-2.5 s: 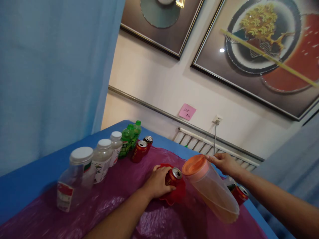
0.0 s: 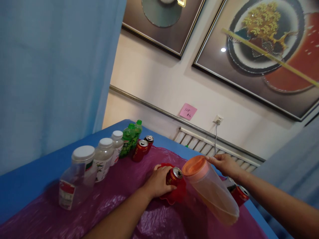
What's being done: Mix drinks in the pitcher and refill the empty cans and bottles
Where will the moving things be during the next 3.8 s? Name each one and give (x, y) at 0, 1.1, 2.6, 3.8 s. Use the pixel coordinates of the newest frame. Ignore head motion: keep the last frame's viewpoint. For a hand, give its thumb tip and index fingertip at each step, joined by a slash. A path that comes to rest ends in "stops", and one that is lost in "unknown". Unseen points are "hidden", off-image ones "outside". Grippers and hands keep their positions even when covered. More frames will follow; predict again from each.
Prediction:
clear pitcher with orange lid: (210, 189) (208, 180) (210, 182) (210, 182)
red drink can: (174, 177) (178, 173) (202, 186) (256, 201)
left hand: (176, 191)/(176, 172) (174, 183)/(175, 166) (183, 201)/(184, 176) (174, 173)/(172, 169)
right hand: (204, 156)/(219, 165) (228, 167)/(230, 180) (176, 202)/(185, 177) (241, 201)/(248, 201)

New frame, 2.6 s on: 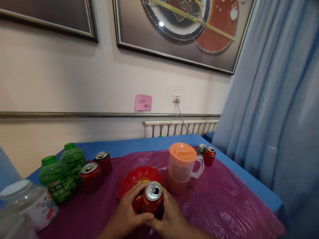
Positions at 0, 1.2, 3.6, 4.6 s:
red drink can: (153, 199) (217, 162) (219, 168) (219, 168)
red drink can: (92, 178) (92, 178) hidden (169, 217)
left hand: (152, 215)/(150, 183) (139, 187)/(139, 181) unknown
right hand: (143, 223)/(149, 187) (212, 165)/(217, 161) outside outside/(163, 207)

